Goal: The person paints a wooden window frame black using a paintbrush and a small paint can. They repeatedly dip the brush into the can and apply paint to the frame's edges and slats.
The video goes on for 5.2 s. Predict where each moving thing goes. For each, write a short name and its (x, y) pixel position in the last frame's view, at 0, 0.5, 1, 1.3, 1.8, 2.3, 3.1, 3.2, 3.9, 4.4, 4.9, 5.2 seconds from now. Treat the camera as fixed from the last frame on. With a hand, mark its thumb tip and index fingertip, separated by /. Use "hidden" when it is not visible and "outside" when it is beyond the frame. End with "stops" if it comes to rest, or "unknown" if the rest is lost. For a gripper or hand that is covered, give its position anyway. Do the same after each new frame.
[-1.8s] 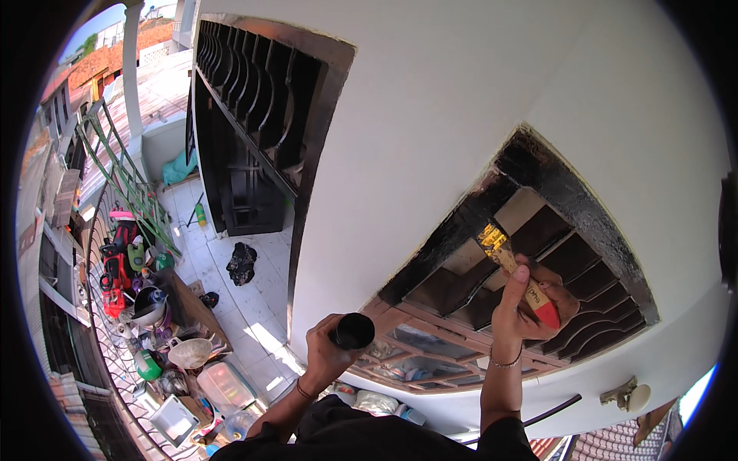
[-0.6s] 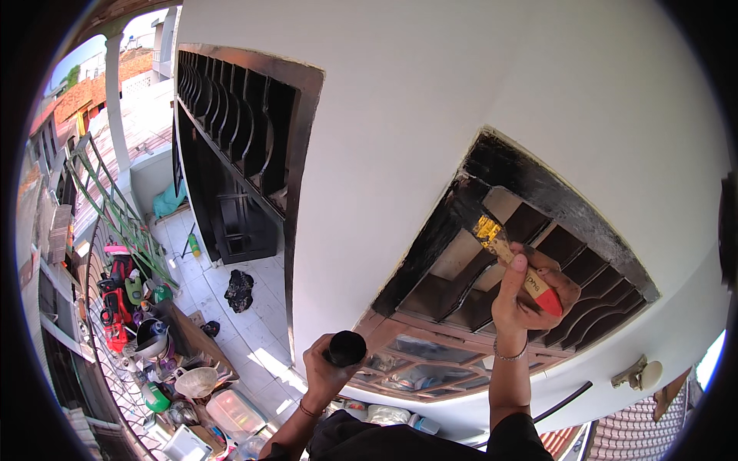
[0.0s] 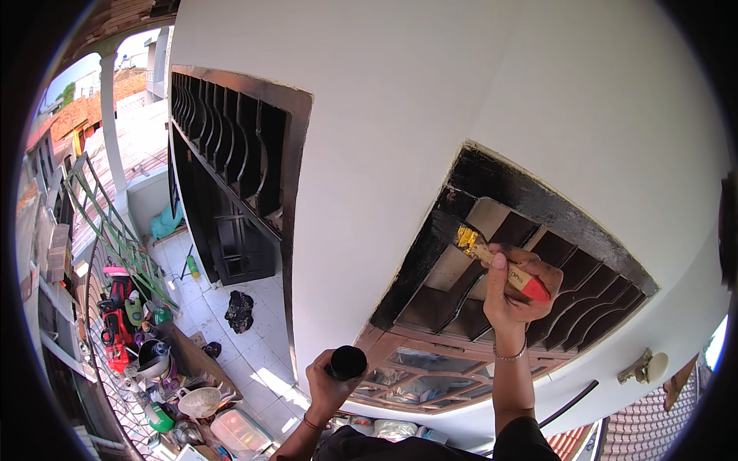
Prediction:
paintbrush with red-tipped handle: (490, 256) (506, 236) (439, 293) (411, 330) (434, 315) (405, 328) (396, 349) (394, 347) (383, 358) stops
small black paint can: (346, 363) (341, 365) (338, 374) (339, 375) (342, 376) (339, 380) stops
left hand: (367, 367)/(351, 358) (362, 368)/(344, 360) (357, 374)/(341, 367) (357, 376)/(341, 369) (359, 377)/(344, 368) (354, 385)/(339, 371) (351, 382)/(335, 375) stops
right hand: (495, 253)/(528, 259) (508, 238)/(539, 243) (432, 313)/(435, 313) (408, 347)/(409, 346) (431, 328)/(444, 338) (403, 338)/(410, 348) (390, 356)/(394, 365) (388, 354)/(393, 363) (383, 359)/(386, 367) (377, 362)/(379, 368) stops

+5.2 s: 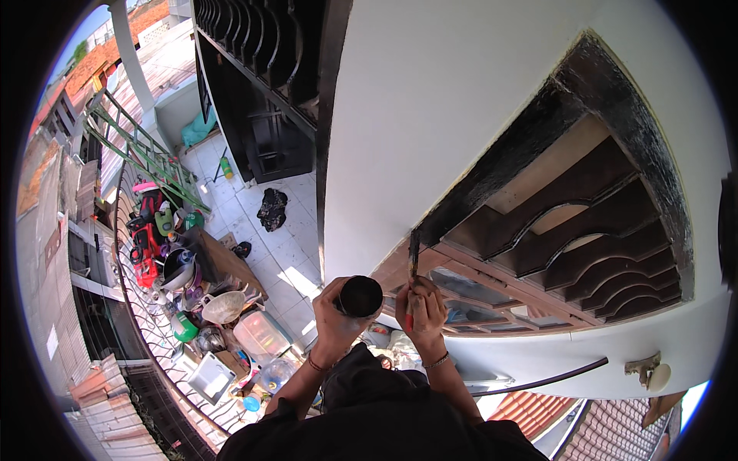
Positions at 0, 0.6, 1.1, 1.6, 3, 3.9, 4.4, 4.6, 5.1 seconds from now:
paintbrush with red-tipped handle: (413, 280) (460, 275) (522, 262) (491, 253) (511, 216) (526, 248) (511, 231) (488, 258) (520, 246)
small black paint can: (360, 297) (355, 299) (351, 296) (366, 296) (351, 328) (369, 329) (375, 331) (378, 331) (385, 325)
left hand: (380, 299)/(362, 288) (377, 302)/(358, 289) (378, 302)/(358, 290) (391, 304)/(377, 292) (380, 326)/(359, 319) (396, 328)/(377, 319) (403, 333)/(384, 324) (405, 330)/(386, 323) (412, 325)/(393, 316)
right hand: (410, 286)/(411, 295) (450, 282)/(455, 286) (517, 274)/(528, 276) (492, 255)/(498, 249) (519, 223)/(519, 225) (525, 258)/(522, 250) (505, 245)/(509, 240) (493, 261)/(496, 256) (522, 244)/(525, 240)

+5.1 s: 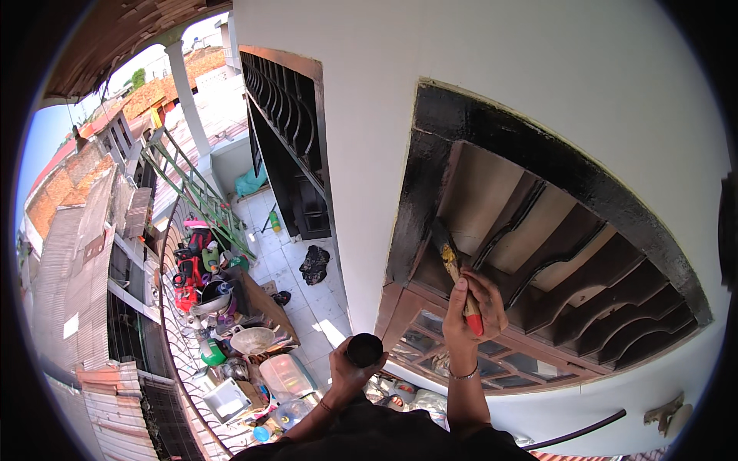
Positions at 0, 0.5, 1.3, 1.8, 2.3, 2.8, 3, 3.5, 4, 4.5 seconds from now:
paintbrush with red-tipped handle: (457, 277) (474, 257) (440, 293) (438, 304) (437, 300) (444, 295) (427, 310) (435, 309) (446, 307) (402, 285)
small black paint can: (363, 350) (361, 347) (354, 351) (359, 351) (355, 350) (365, 347) (372, 347) (368, 342) (360, 346) (319, 347)
left hand: (387, 354)/(372, 345) (384, 351)/(370, 342) (379, 355)/(365, 347) (383, 354)/(369, 345) (379, 354)/(365, 346) (385, 354)/(371, 342) (392, 352)/(378, 341) (386, 350)/(373, 338) (382, 351)/(368, 340) (341, 350)/(330, 344)
right hand: (459, 275)/(463, 271) (468, 266)/(473, 258) (445, 295)/(446, 290) (439, 305)/(441, 302) (435, 306)/(440, 303) (443, 305)/(445, 301) (432, 311)/(434, 306) (436, 311)/(439, 307) (440, 315)/(449, 304) (385, 292)/(407, 281)

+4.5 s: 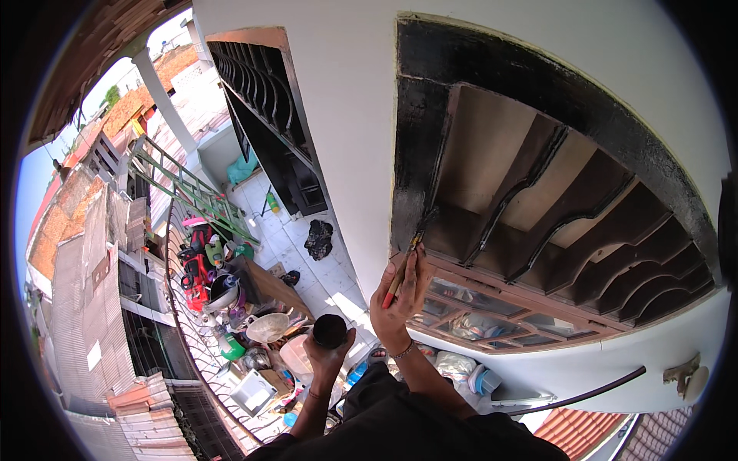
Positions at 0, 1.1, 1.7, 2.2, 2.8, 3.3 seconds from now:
paintbrush with red-tipped handle: (408, 257) (457, 240) (448, 260) (436, 276) (458, 263) (435, 277)
small black paint can: (330, 332) (333, 327) (349, 323) (369, 329) (385, 332) (382, 331)
left hand: (353, 331)/(341, 326) (356, 327)/(344, 321) (374, 325)/(360, 319) (393, 329)/(378, 321) (408, 336)/(392, 324) (407, 336)/(392, 325)
right hand: (391, 266)/(412, 252) (466, 244)/(467, 238) (454, 270)/(459, 267) (445, 281)/(448, 276) (455, 274)/(460, 269) (438, 280)/(441, 276)

